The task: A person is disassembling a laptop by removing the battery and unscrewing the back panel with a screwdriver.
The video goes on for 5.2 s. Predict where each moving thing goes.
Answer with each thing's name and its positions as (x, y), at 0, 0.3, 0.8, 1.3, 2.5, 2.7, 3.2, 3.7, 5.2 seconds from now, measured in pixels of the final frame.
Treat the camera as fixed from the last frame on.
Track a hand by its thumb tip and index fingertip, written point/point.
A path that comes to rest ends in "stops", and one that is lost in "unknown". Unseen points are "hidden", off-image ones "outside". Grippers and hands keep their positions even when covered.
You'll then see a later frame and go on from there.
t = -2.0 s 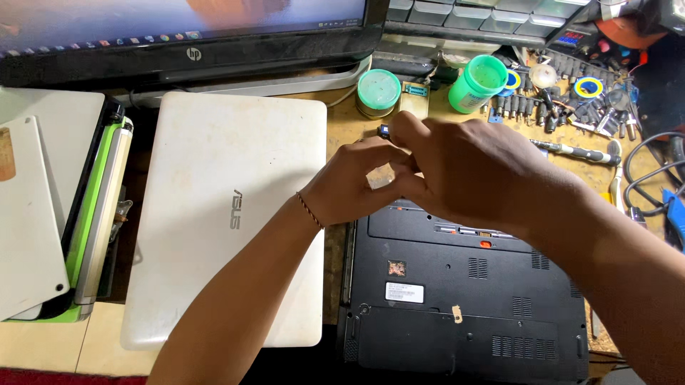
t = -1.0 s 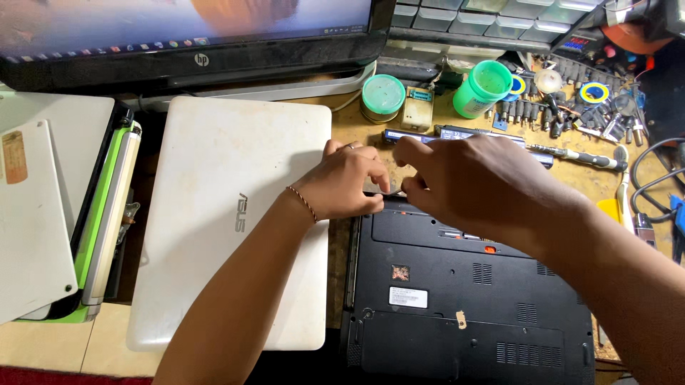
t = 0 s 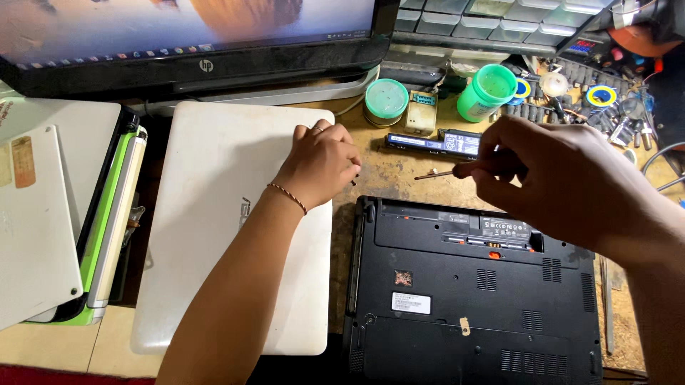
red and black handled screwdriver: (464, 171) (504, 188) (501, 199) (532, 203) (522, 208) (526, 208) (524, 204) (527, 204) (605, 200)
left hand: (355, 165)/(356, 171) (352, 174)/(354, 177) (353, 175)/(351, 176) (370, 164)/(361, 167) (417, 242)/(422, 207) (418, 245)/(424, 208) (418, 245)/(425, 207) (418, 245)/(426, 208) (359, 185)/(362, 183)
right hand: (483, 181)/(491, 168) (527, 198)/(526, 186) (507, 203)/(528, 200) (544, 207)/(557, 204) (525, 205)/(563, 185) (539, 218)/(539, 180) (537, 220)/(536, 174) (538, 217)/(544, 178) (616, 198)/(633, 194)

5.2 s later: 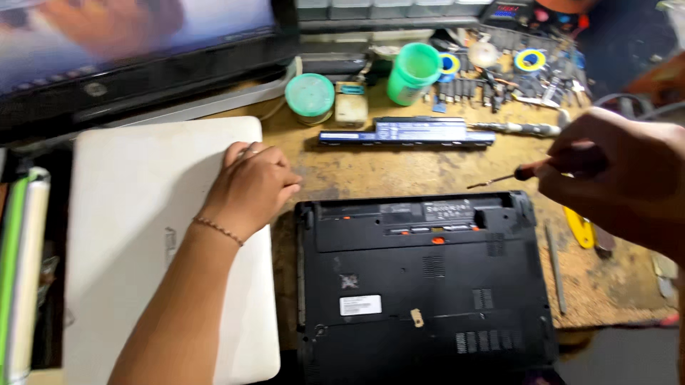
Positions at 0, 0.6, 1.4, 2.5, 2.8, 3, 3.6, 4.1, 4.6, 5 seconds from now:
red and black handled screwdriver: (527, 172) (545, 184) (548, 183) (551, 180) (545, 183) (545, 183) (547, 184) (548, 185) (539, 190) (539, 188)
left hand: (295, 189)/(299, 187) (294, 191)/(295, 189) (302, 189)/(305, 180) (327, 210)/(323, 197) stops
right hand: (536, 169)/(551, 163) (553, 184)/(579, 176) (555, 184)/(579, 181) (562, 176)/(585, 175) (550, 181)/(580, 177) (548, 181)/(580, 178) (550, 184)/(578, 180) (558, 186)/(572, 181) (540, 204)/(551, 168) (564, 193)/(553, 152)

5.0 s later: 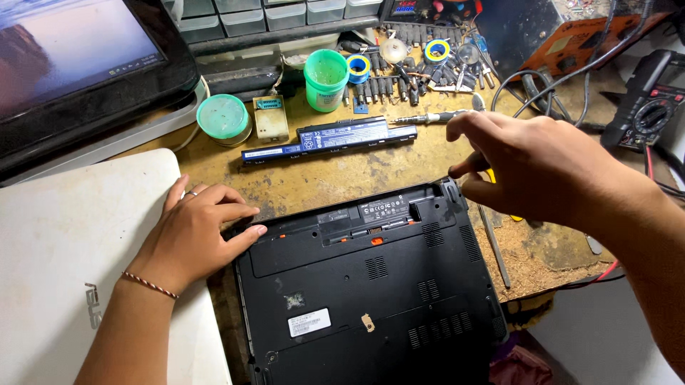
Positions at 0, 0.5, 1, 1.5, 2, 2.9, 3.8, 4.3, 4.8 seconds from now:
red and black handled screwdriver: (454, 173) (456, 172) (456, 172) (458, 171) (392, 176) (435, 213) (437, 211) (432, 212) (412, 215)
left hand: (260, 232)/(257, 218) (261, 232)/(258, 218) (262, 232)/(259, 218) (265, 223)/(266, 209) (294, 235)/(293, 197) (224, 205)/(225, 207) (222, 212)/(225, 214) (223, 214)/(226, 213) (225, 216)/(224, 211)
right hand: (475, 175)/(460, 137) (477, 180)/(457, 144) (478, 185)/(463, 137) (469, 171)/(477, 157) (413, 171)/(413, 160) (446, 216)/(449, 215) (446, 214)/(453, 209) (438, 217)/(448, 220) (447, 214)/(446, 229)

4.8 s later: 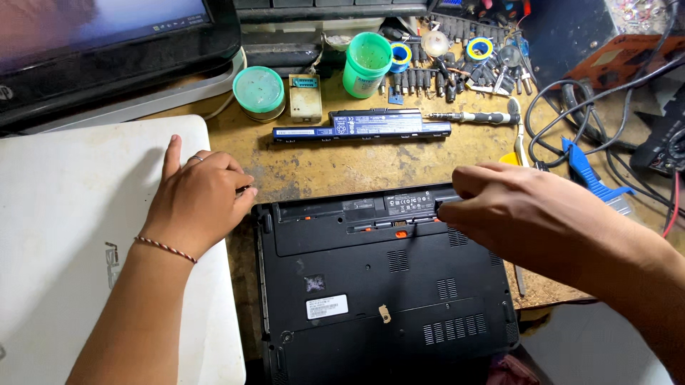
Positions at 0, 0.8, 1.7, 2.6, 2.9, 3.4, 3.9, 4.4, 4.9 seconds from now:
red and black handled screwdriver: (442, 214) (437, 212) (444, 193) (511, 190) (507, 185) (497, 176) stops
blue handled paintbrush: (595, 186) (595, 186) (595, 186) (595, 186) (595, 186) (595, 186) (623, 206) (531, 164) (448, 195)
left hand: (251, 194)/(249, 188) (293, 207)/(294, 193) (325, 222)/(334, 199) (249, 197)/(248, 185) (250, 201)/(252, 187) (241, 197)/(244, 180) (333, 242)/(341, 208) (331, 246)/(333, 205) (307, 235)/(292, 200)
right hand: (483, 217)/(481, 232) (469, 229)/(444, 192) (469, 198)/(471, 181) (513, 208)/(527, 208) (513, 194)/(525, 198) (657, 193)/(669, 186) (595, 204)/(616, 199) (502, 168)/(534, 163) (443, 202)/(440, 195)

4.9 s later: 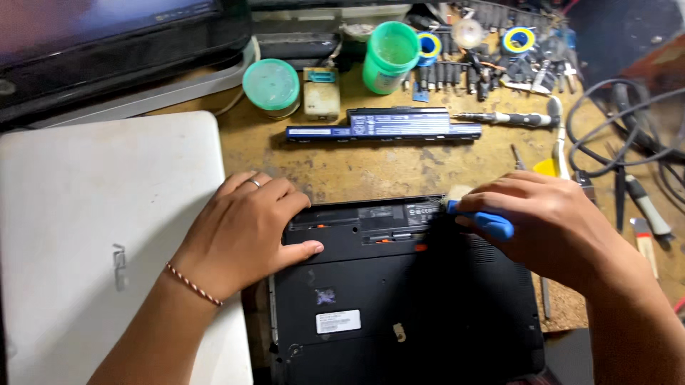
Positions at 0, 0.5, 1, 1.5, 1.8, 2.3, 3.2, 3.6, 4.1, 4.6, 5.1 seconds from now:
red and black handled screwdriver: (521, 166) (521, 166) (521, 166) (521, 166) (521, 166) (521, 166) (592, 188) (467, 324) (447, 309) (433, 295) (410, 303)
blue handled paintbrush: (473, 216) (401, 187) (481, 162) (512, 159) (533, 155) (646, 146) (623, 223) stops
left hand: (316, 248)/(301, 210) (310, 254)/(266, 224) (308, 256)/(268, 223) (307, 255)/(273, 218) (306, 254)/(271, 217) (302, 251)/(273, 212) (320, 252)/(293, 239) outside/(275, 338) (375, 327)/(363, 291) (372, 315)/(371, 287) (372, 315)/(373, 292)
right hand: (466, 222)/(464, 214) (407, 205)/(425, 201) (475, 179)/(483, 169) (478, 165)/(496, 150) (488, 162)/(512, 146) (642, 154)/(654, 156) (606, 202)/(603, 194) (491, 344)/(498, 327) (470, 309)/(494, 319) (437, 295)/(457, 303) (415, 302)/(427, 315)

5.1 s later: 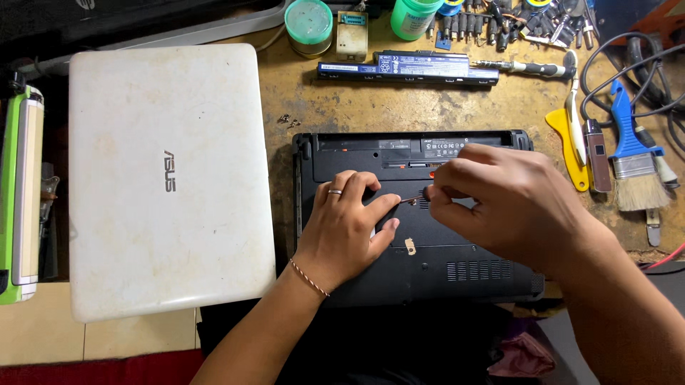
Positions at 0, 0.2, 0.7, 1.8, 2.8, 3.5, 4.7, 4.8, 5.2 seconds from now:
red and black handled screwdriver: (430, 194) (424, 192) (426, 200) (412, 217) (400, 210) (411, 216) (421, 205) (414, 210) (422, 211)
left hand: (393, 222)/(395, 201) (393, 223)/(394, 199) (393, 223)/(395, 197) (391, 206)/(426, 175) (385, 203)/(407, 166) (385, 208)/(393, 167) (390, 207)/(396, 199) stops
right hand: (435, 184)/(445, 194) (433, 176)/(443, 191) (439, 207)/(431, 207) (414, 209)/(444, 204) (409, 196)/(443, 199) (423, 194)/(428, 173) (423, 206)/(426, 173) (431, 210)/(416, 194) (427, 218)/(427, 185)

